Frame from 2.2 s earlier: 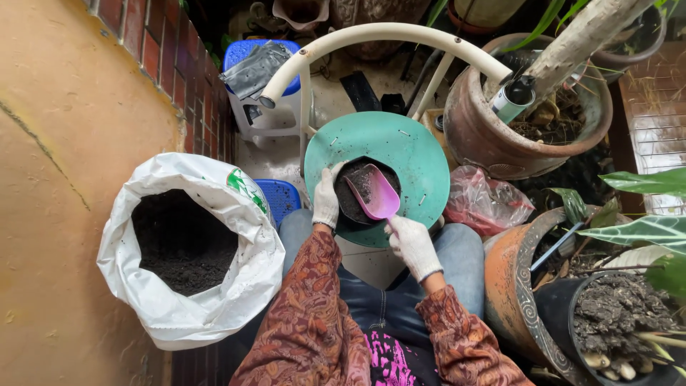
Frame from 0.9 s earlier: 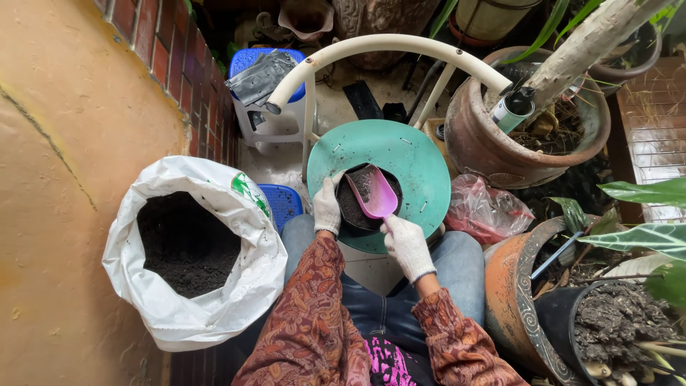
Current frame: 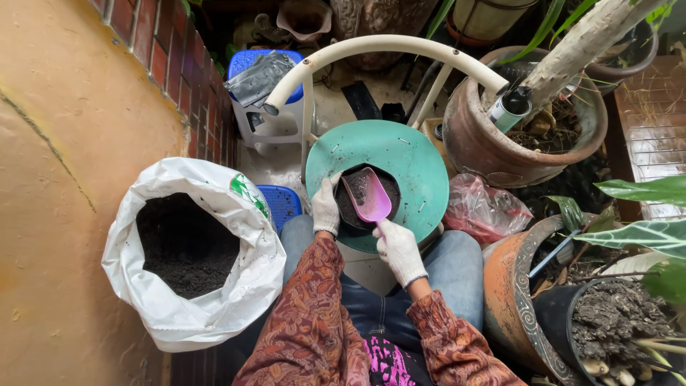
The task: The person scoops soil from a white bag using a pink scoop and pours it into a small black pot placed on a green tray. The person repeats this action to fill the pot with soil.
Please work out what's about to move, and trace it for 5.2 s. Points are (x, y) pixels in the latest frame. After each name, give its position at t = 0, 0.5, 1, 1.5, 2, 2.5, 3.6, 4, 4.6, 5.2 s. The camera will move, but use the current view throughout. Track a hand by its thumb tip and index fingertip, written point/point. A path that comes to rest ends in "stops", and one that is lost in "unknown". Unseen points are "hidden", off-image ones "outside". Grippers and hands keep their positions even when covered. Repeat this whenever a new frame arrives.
right hand: (379, 220)/(375, 230) (379, 240)/(376, 241) (382, 248)/(378, 243) (390, 246)/(385, 242) (393, 243)/(389, 241) (381, 246)/(379, 244) (383, 227)/(381, 240) (390, 222)/(383, 226) (385, 225)/(378, 232) (381, 231)/(373, 242)

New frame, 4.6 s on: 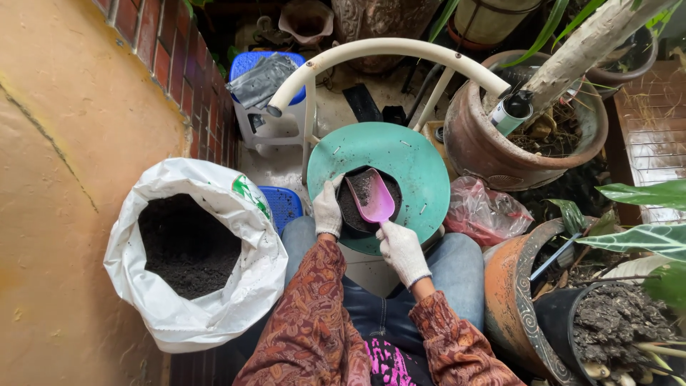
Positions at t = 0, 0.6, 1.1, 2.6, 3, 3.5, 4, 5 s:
left hand: (329, 179)/(344, 175) (328, 179)/(344, 175) (327, 180)/(343, 173) (354, 169)/(354, 169) (366, 170)/(365, 166) (342, 178)/(341, 173) (330, 180)/(347, 173) (332, 179)/(343, 176)
right hand: (387, 226)/(380, 233) (383, 232)/(375, 243) (377, 246)/(376, 248) (384, 234)/(378, 242) (389, 236)/(384, 245) (389, 229)/(385, 241) (388, 222)/(382, 239) (382, 225)/(379, 233)

